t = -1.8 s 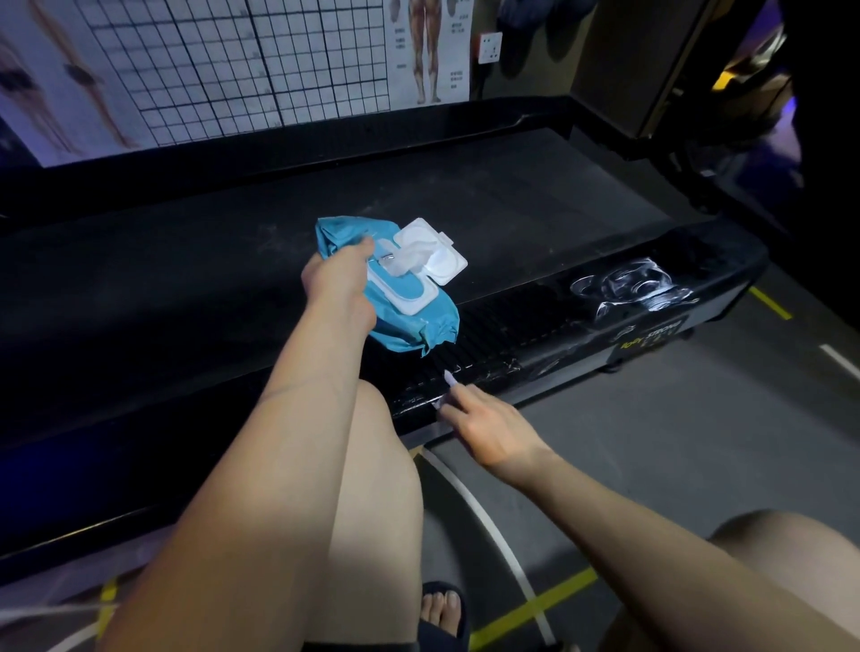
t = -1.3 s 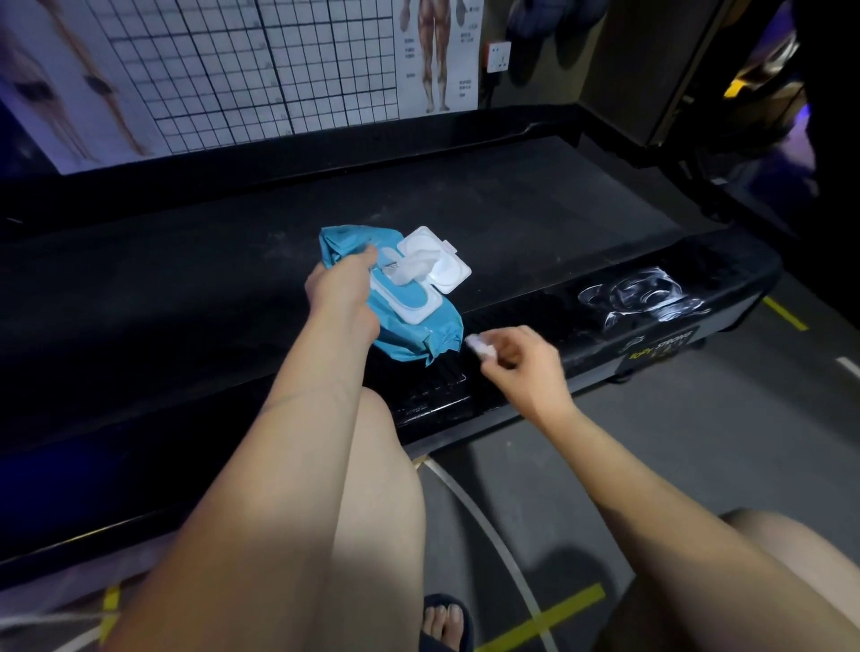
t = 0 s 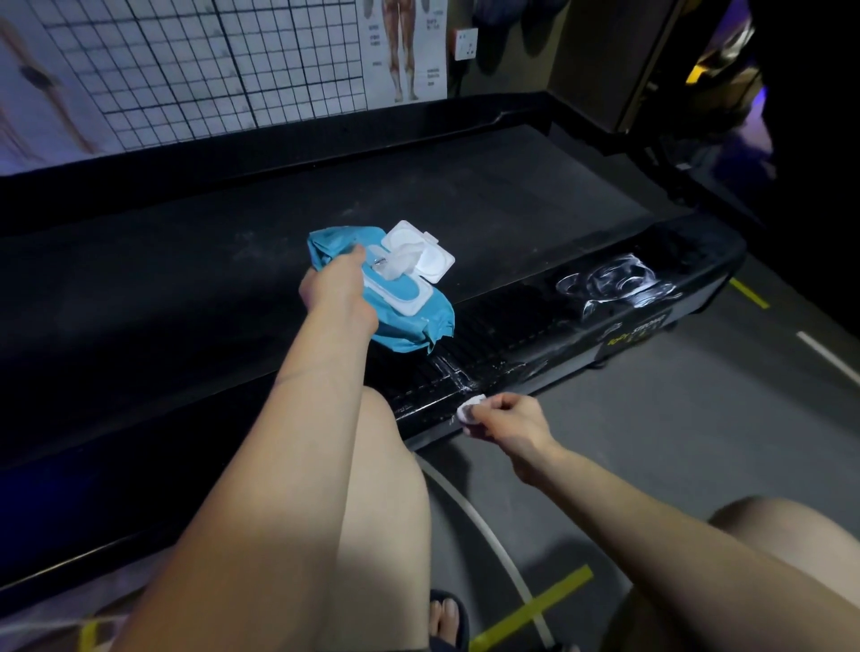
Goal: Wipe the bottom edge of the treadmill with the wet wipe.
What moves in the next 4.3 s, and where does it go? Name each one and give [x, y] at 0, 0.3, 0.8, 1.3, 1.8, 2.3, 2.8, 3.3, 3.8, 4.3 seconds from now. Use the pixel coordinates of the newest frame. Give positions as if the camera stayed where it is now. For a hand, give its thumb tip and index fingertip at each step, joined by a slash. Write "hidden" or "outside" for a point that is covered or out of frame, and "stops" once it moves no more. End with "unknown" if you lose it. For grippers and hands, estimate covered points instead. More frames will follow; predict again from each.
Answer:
blue wet wipe pack: [387, 289] [386, 288] [380, 284] [382, 285] [399, 283] [417, 287] [422, 296] [408, 293] [444, 292] [504, 284]
crumpled white wet wipe: [469, 410] [494, 332] [439, 364] [466, 355] [513, 347] [478, 381] [484, 396] [544, 356] [600, 331] [605, 329]
white wet wipe: [399, 261] [398, 259] [389, 255] [389, 256] [403, 251] [428, 255] [435, 267] [419, 266] [461, 266] [520, 259]
left hand: [370, 247]/[359, 253] [369, 246]/[358, 250] [361, 246]/[348, 250] [359, 246]/[346, 248] [374, 245]/[366, 250] [399, 246]/[391, 252] [409, 255]/[398, 259] [396, 253]/[384, 249] [437, 251]/[427, 246] [502, 235]/[490, 230]
right hand: [465, 415]/[475, 410] [500, 336]/[504, 326] [447, 371]/[435, 364] [478, 363]/[469, 355] [545, 359]/[531, 357] [488, 394]/[490, 394] [477, 412]/[483, 405] [543, 365]/[544, 368] [606, 339]/[603, 335] [620, 341]/[614, 336]

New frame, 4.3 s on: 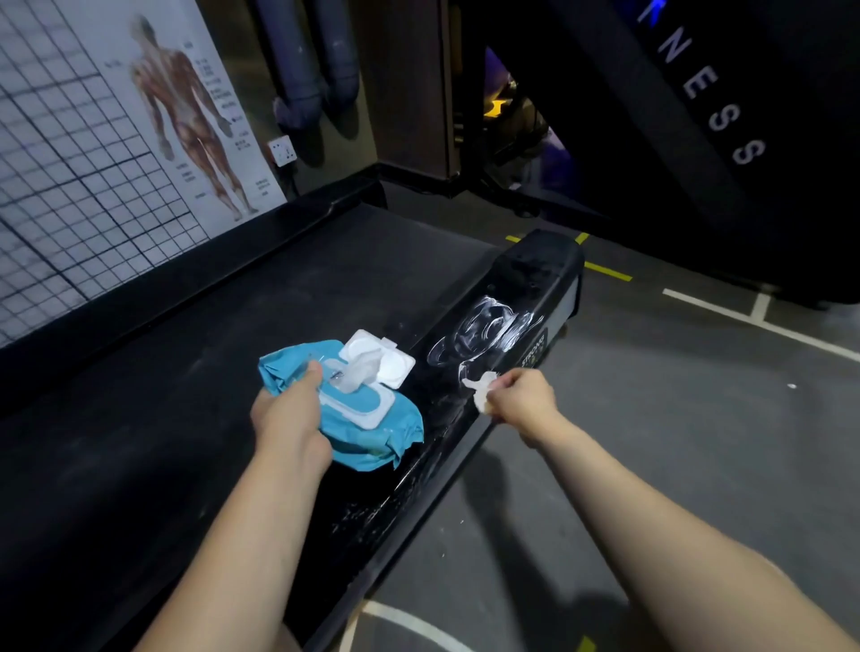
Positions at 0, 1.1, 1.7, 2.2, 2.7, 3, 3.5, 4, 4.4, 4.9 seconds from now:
blue wet wipe pack: [351, 405] [407, 379] [403, 373] [401, 373] [390, 367] [386, 366] [389, 366] [370, 358] [352, 359] [341, 360]
crumpled white wet wipe: [482, 390] [558, 321] [556, 316] [519, 329] [534, 325] [499, 368] [541, 317] [485, 356] [473, 356] [469, 392]
white wet wipe: [357, 371] [415, 351] [412, 348] [408, 345] [396, 338] [393, 337] [392, 338] [374, 329] [356, 330] [338, 332]
left hand: [325, 359]/[315, 354] [386, 335]/[380, 331] [380, 333]/[374, 328] [378, 334]/[370, 331] [367, 324]/[360, 324] [363, 324]/[354, 324] [364, 327]/[359, 330] [345, 320]/[339, 323] [327, 326]/[321, 328] [309, 328]/[307, 333]
right hand: [501, 396]/[494, 394] [559, 320]/[558, 315] [538, 318]/[538, 318] [514, 326]/[518, 313] [524, 329]/[521, 324] [499, 358]/[495, 358] [541, 312]/[539, 305] [499, 356]/[485, 360] [479, 354]/[466, 350] [469, 378]/[453, 371]

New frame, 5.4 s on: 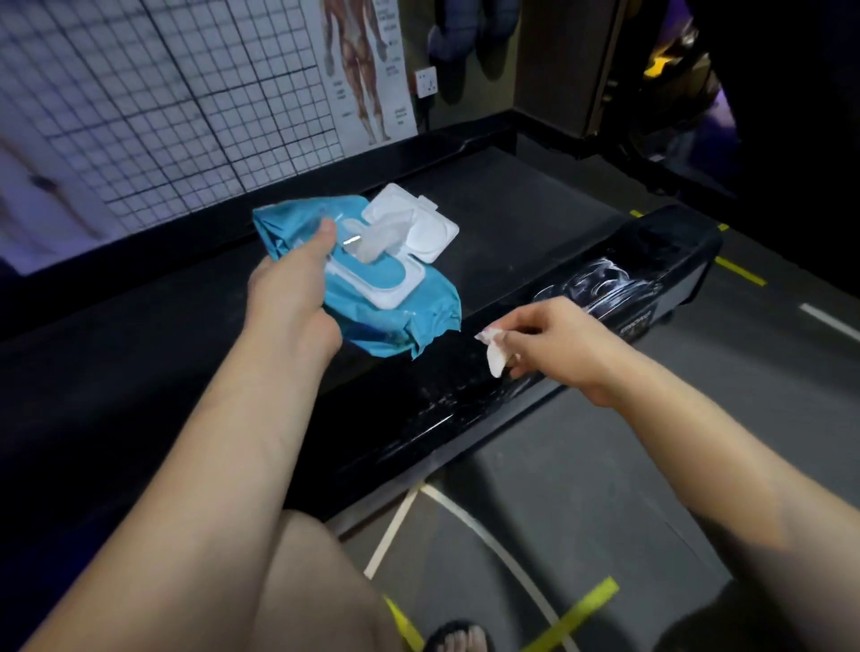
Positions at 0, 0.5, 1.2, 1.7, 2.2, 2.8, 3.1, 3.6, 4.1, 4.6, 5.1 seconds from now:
blue wet wipe pack: [364, 276] [55, 446] outside outside outside outside outside outside outside outside outside
crumpled white wet wipe: [493, 350] [370, 451] outside stops
white wet wipe: [380, 238] [63, 391] outside outside outside [292, 634] [313, 553] [246, 515] [212, 525] [128, 583] [162, 577]
left hand: [342, 222]/[336, 228] outside/[3, 383] outside outside outside outside outside outside outside outside outside
right hand: [498, 335]/[484, 346] [259, 570]/[244, 584] [94, 610]/[54, 616] outside outside [302, 613]/[303, 621] [326, 531]/[320, 548] [220, 572]/[262, 550] [206, 576]/[225, 514] [121, 633]/[133, 565] [170, 605]/[168, 550]

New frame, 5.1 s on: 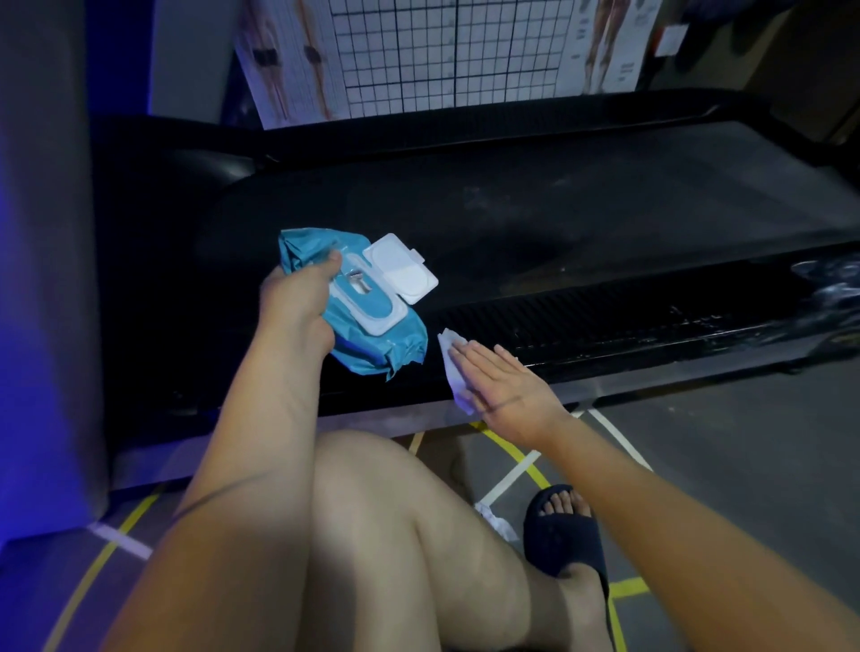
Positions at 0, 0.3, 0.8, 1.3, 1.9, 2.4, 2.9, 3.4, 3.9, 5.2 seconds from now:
blue wet wipe pack: [361, 300] [379, 301] [422, 269] [407, 274] [414, 264] [432, 269] [513, 252] [587, 195] [677, 182] [654, 168]
white wet wipe: [457, 366] [549, 355] [524, 342] [536, 331] [531, 355] [500, 370] [612, 346] [642, 345] [693, 328] [676, 315]
left hand: [342, 254]/[334, 251] [364, 255]/[356, 250] [408, 220]/[394, 218] [397, 227]/[385, 220] [400, 218]/[388, 214] [422, 220]/[411, 213] [511, 201]/[499, 193] [592, 145]/[576, 139] [684, 138]/[675, 130] [653, 121]/[643, 110]
right hand: [466, 386]/[458, 350] [560, 376]/[558, 338] [503, 375]/[511, 339] [527, 354]/[535, 317] [516, 383]/[531, 337] [519, 389]/[503, 352] [612, 360]/[617, 328] [655, 356]/[652, 325] [708, 335]/[705, 311] [716, 341]/[678, 318]

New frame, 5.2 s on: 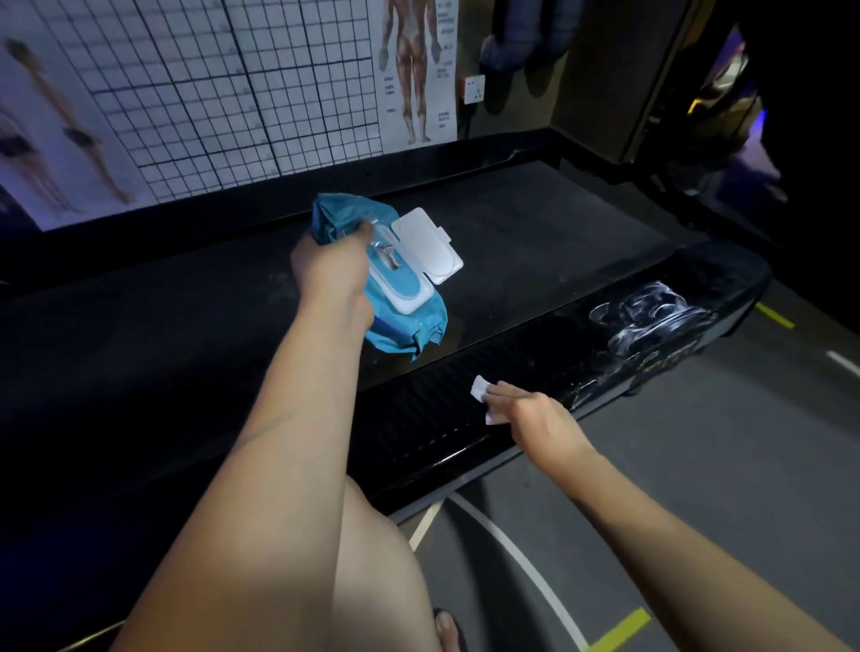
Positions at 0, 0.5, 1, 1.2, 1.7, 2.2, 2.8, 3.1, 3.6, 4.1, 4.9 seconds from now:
blue wet wipe pack: [391, 274] [423, 275] [444, 275] [447, 274] [445, 271] [429, 270] [452, 265] [459, 262] [474, 265] [473, 263] [453, 266]
white wet wipe: [486, 398] [483, 381] [564, 383] [570, 385] [530, 402] [527, 400] [538, 399] [524, 409] [558, 382] [526, 383] [580, 374]
left hand: [374, 226]/[356, 218] [407, 223]/[392, 218] [430, 223]/[416, 215] [431, 222]/[415, 217] [433, 221]/[419, 214] [416, 222]/[401, 216] [438, 214]/[422, 207] [447, 215]/[432, 206] [459, 217]/[446, 209] [457, 215]/[443, 206] [436, 214]/[422, 208]
right hand: [527, 421]/[489, 401] [503, 384]/[482, 374] [604, 419]/[571, 379] [598, 407]/[578, 389] [520, 423]/[488, 377] [526, 427]/[501, 390] [534, 415]/[515, 381] [514, 449]/[486, 394] [555, 399]/[531, 370] [525, 394]/[502, 365] [589, 396]/[569, 358]

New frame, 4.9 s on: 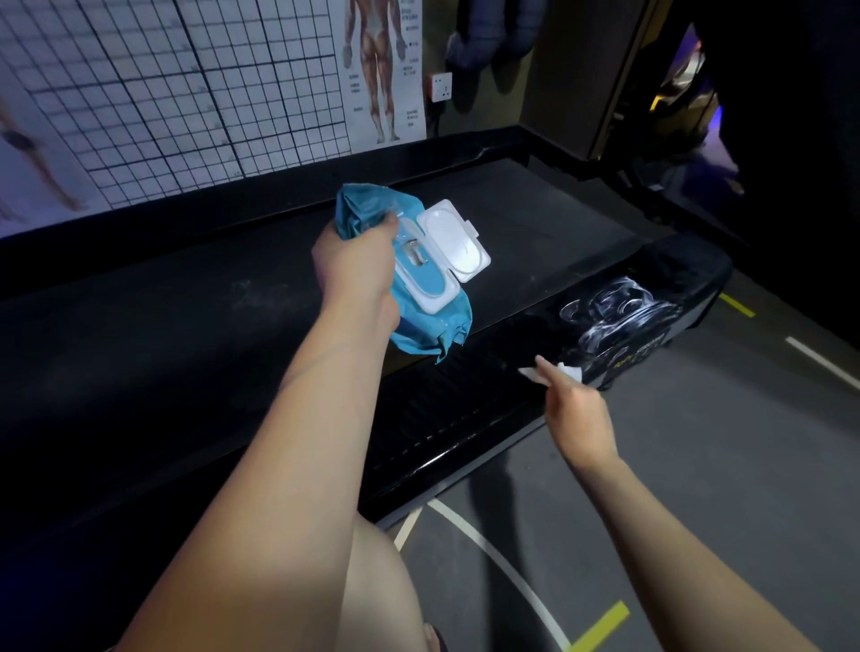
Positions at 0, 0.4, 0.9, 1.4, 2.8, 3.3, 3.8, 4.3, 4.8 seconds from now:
blue wet wipe pack: [415, 270] [438, 280] [445, 279] [490, 302] [494, 264] [490, 268] [505, 279] [509, 281] [530, 309]
white wet wipe: [551, 374] [489, 365] [525, 396] [530, 393] hidden [635, 375] [546, 370] [577, 342] [649, 385]
left hand: [395, 217]/[380, 211] [421, 229]/[406, 222] [433, 229]/[419, 218] [482, 255]/[475, 244] [492, 228]/[473, 222] [485, 229]/[467, 226] [503, 240]/[487, 233] [504, 242]/[492, 231] [524, 266]/[516, 257]
right hand: [560, 395]/[539, 358] [493, 375]/[474, 353] [524, 422]/[541, 378] [526, 404]/[555, 410] unknown

